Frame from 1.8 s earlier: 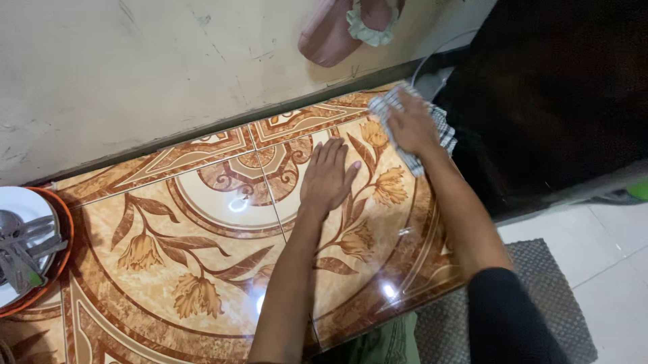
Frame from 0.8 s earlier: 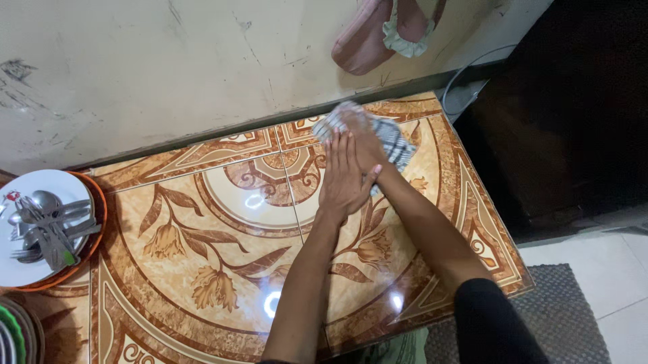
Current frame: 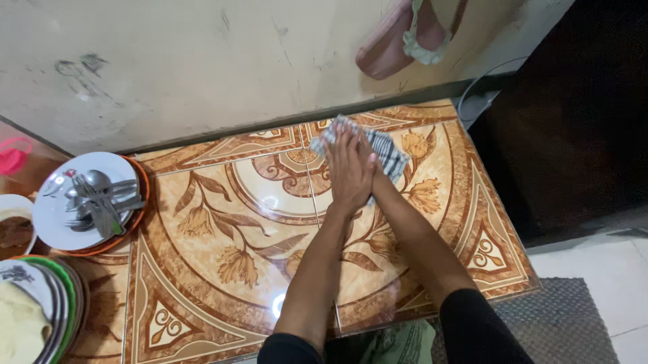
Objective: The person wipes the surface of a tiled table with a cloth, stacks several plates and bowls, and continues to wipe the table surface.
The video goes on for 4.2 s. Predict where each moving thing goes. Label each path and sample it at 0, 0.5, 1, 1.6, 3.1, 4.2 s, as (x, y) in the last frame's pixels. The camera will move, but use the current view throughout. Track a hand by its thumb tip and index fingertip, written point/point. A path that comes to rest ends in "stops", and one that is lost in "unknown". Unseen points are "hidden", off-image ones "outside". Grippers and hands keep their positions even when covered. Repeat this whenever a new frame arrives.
white checkered cloth: (359, 157) (361, 229) (393, 260) (379, 283) (369, 237) (440, 274)
left hand: (375, 155)/(357, 130) (361, 233)/(346, 211) (357, 265)/(349, 246) (362, 271)/(346, 240) (360, 272)/(341, 242) (413, 280)/(397, 248)
right hand: (330, 159)/(323, 133) (329, 236)/(320, 206) (358, 252)/(357, 222) (339, 276)/(340, 239) (338, 232)/(340, 200) (402, 261)/(405, 232)

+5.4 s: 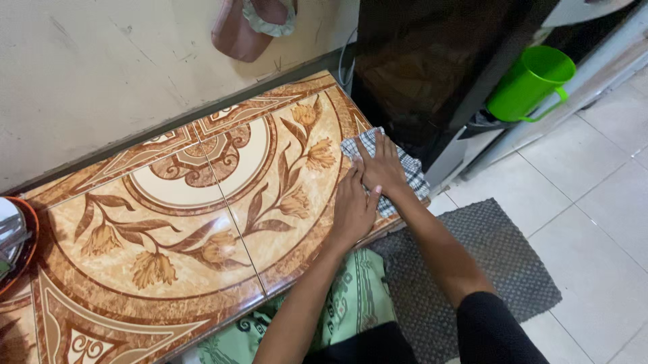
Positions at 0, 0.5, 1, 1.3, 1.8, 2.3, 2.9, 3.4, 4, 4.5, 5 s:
white checkered cloth: (385, 170) (352, 120) (328, 95) (305, 99) (343, 95) (367, 140) (412, 194) (364, 239) (169, 355) (286, 269) (285, 259)
left hand: (379, 188)/(358, 164) (336, 135)/(324, 123) (302, 112)/(294, 102) (294, 105)/(276, 92) (315, 113)/(295, 101) (329, 136)/(323, 125) (385, 206)/(375, 183) (328, 254)/(322, 233) (162, 342)/(156, 323) (273, 275)/(259, 255) (259, 263)/(240, 244)
right hand: (355, 158)/(358, 135) (329, 111)/(328, 92) (299, 85)/(303, 74) (274, 100)/(268, 84) (322, 85)/(325, 68) (344, 126)/(353, 106) (391, 180)/(401, 158) (333, 245)/(333, 225) outside/(183, 351) (255, 276)/(249, 241) (259, 273)/(241, 244)

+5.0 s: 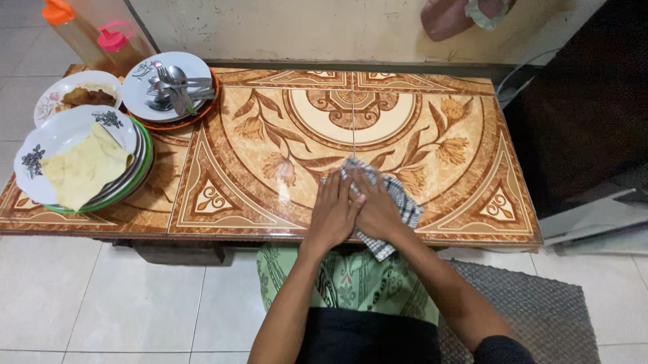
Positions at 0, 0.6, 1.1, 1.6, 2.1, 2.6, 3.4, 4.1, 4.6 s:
white checkered cloth: (375, 206) (364, 125) (363, 96) (366, 110) (357, 159) (332, 158) (309, 88) (366, 119) (400, 166)
left hand: (361, 195)/(345, 174) (355, 114)/(334, 96) (351, 81)/(334, 66) (350, 98)/(335, 82) (341, 157)/(318, 138) (311, 153)/(286, 138) (288, 99)/(263, 93) (292, 107)/(270, 95) (348, 147)/(350, 130)
right hand: (345, 207)/(342, 176) (339, 120)/(337, 102) (338, 88)/(337, 69) (338, 102)/(338, 82) (325, 160)/(320, 135) (298, 161)/(293, 135) (278, 79)/(281, 61) (339, 108)/(345, 89) (367, 153)/(369, 133)

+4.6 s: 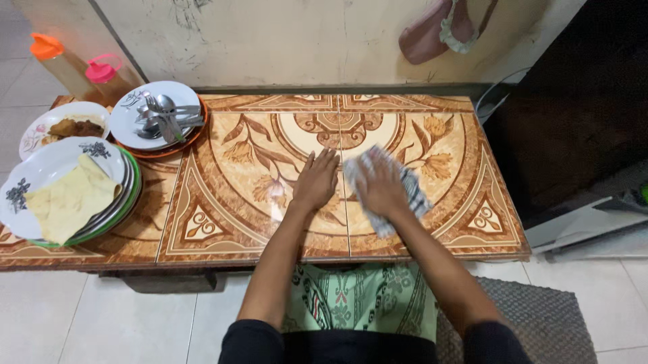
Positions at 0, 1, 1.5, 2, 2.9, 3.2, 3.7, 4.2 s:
white checkered cloth: (387, 190) (402, 200) (384, 206) (366, 193) (372, 169) (381, 193) (388, 178) (364, 130)
left hand: (335, 173)/(336, 157) (339, 176)/(340, 161) (330, 179)/(333, 164) (330, 169)/(326, 159) (342, 174)/(334, 158) (346, 182)/(340, 166) (350, 153)/(342, 146) (347, 133)/(329, 117)
right hand: (353, 179)/(355, 159) (369, 190)/(370, 169) (351, 198)/(348, 176) (335, 189)/(332, 170) (342, 161)/(344, 143) (348, 186)/(345, 165) (353, 170)/(355, 150) (337, 120)/(337, 104)

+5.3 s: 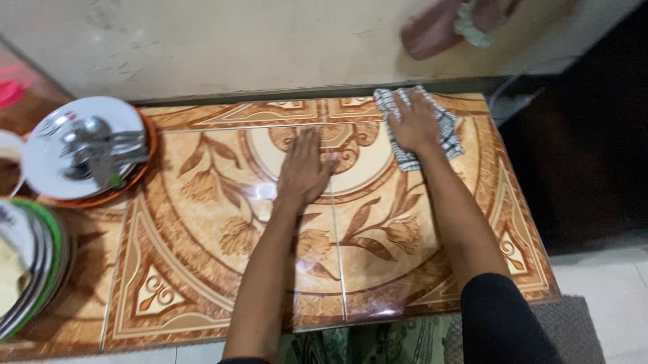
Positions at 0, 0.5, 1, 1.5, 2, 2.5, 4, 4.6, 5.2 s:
white checkered cloth: (417, 127) (458, 156) (476, 146) (445, 132) (382, 133) (352, 188) (278, 299) (285, 222) (285, 152)
left hand: (336, 154)/(314, 129) (329, 160)/(328, 140) (398, 159)/(398, 139) (430, 150)/(416, 119) (381, 137)/(363, 120) (314, 230)/(309, 222) (239, 304)/(222, 284) (263, 235)/(244, 217) (272, 188)/(251, 168)
right hand: (389, 113)/(397, 91) (429, 145)/(433, 122) (453, 125)/(465, 102) (419, 116)/(429, 93) (349, 131)/(343, 102) (321, 188)/(312, 170) (249, 313)/(229, 280) (249, 223)/(248, 197) (259, 149)/(260, 126)

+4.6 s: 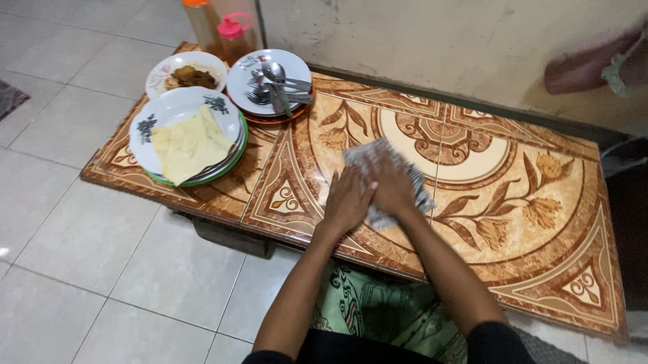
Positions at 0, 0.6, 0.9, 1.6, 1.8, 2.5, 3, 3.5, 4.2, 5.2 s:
white checkered cloth: (388, 183) (397, 134) (399, 122) (466, 156) (444, 178) (496, 236) (578, 295) (569, 297) (546, 271) (579, 181)
left hand: (375, 182)/(358, 168) (390, 152)/(373, 134) (391, 141)/(372, 126) (420, 180)/(407, 161) (430, 183)/(414, 159) (455, 218)/(445, 191) (545, 298)/(535, 261) (552, 292)/(537, 258) (554, 288)/(538, 246) (549, 186)/(545, 170)
right hand: (363, 172)/(364, 155) (378, 125)/(385, 108) (381, 111)/(388, 95) (448, 143)/(457, 128) (428, 165)/(437, 147) (469, 219)/(468, 201) (554, 266)/(576, 252) (558, 272)/(583, 262) (536, 243)/(561, 232) (564, 159)/(580, 145)

